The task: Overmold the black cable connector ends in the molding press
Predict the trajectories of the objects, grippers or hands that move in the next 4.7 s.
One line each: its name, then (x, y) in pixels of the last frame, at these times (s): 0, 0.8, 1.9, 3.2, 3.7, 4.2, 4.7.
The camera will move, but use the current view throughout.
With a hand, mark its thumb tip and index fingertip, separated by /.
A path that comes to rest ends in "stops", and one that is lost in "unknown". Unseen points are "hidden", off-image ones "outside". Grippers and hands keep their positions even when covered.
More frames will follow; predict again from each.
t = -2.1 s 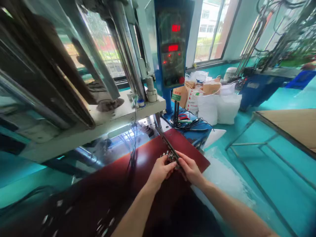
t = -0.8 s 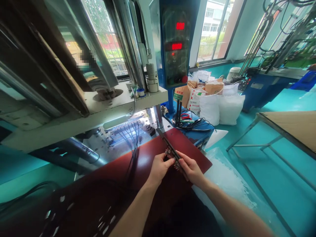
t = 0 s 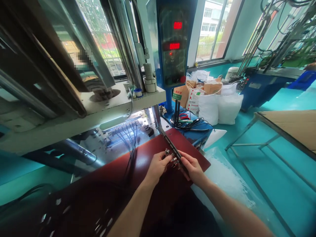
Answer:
long metal connector fixture bar: (175, 153) (169, 151) (175, 154) stops
left hand: (175, 154)/(172, 159) (175, 160)/(172, 164) (172, 154)/(168, 157) (166, 150)/(165, 157) (166, 149)/(164, 157) (156, 146)/(153, 147) (163, 149)/(164, 153)

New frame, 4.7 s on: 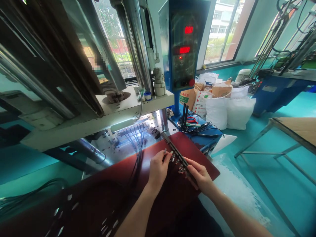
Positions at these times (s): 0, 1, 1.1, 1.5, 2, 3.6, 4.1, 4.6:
long metal connector fixture bar: (181, 160) (176, 163) (176, 164) (173, 164) (165, 174) (126, 166) stops
bunch of black cables with connectors: (140, 156) (140, 156) (140, 156) (140, 156) (140, 156) (140, 148) (135, 149) (140, 146)
bunch of black cables with connectors: (171, 169) (163, 172) (163, 172) (162, 171) (157, 179) (136, 176) stops
left hand: (170, 153)/(171, 158) (164, 148)/(163, 151) (165, 149)/(163, 152) (167, 151)/(163, 155) (161, 158)/(159, 162) (142, 141)/(140, 141) (137, 138)/(136, 138) (136, 135)/(143, 133)
right hand: (188, 165)/(181, 157) (187, 166)/(180, 158) (187, 166)/(180, 158) (186, 167)/(179, 159) (179, 171)/(173, 164) unknown

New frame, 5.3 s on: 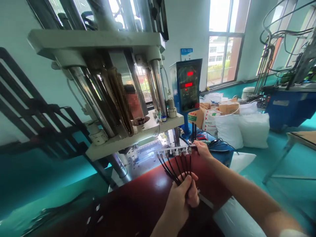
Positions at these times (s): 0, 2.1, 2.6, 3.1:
long metal connector fixture bar: (203, 199) hidden hidden (188, 169)
long metal connector fixture bar: (175, 151) (172, 163) stops
bunch of black cables with connectors: (182, 181) (51, 174) outside (66, 201)
left hand: (192, 175)/(196, 180) (56, 162)/(63, 166) outside (64, 184)/(57, 183)

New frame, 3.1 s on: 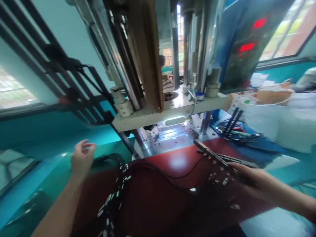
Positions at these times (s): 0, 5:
bunch of black cables with connectors: (200, 179) (172, 143)
left hand: (98, 146)/(93, 145) (171, 128)/(171, 128)
right hand: (239, 182)/(225, 166) (187, 130)/(179, 127)

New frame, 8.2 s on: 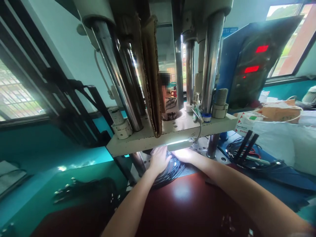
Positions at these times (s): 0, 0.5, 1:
left hand: (170, 156)/(169, 149) (170, 152)/(169, 148) (160, 148)/(162, 149)

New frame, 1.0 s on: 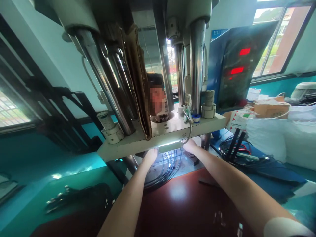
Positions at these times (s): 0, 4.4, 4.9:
bunch of black cables with connectors: (167, 169) (160, 178) (160, 178)

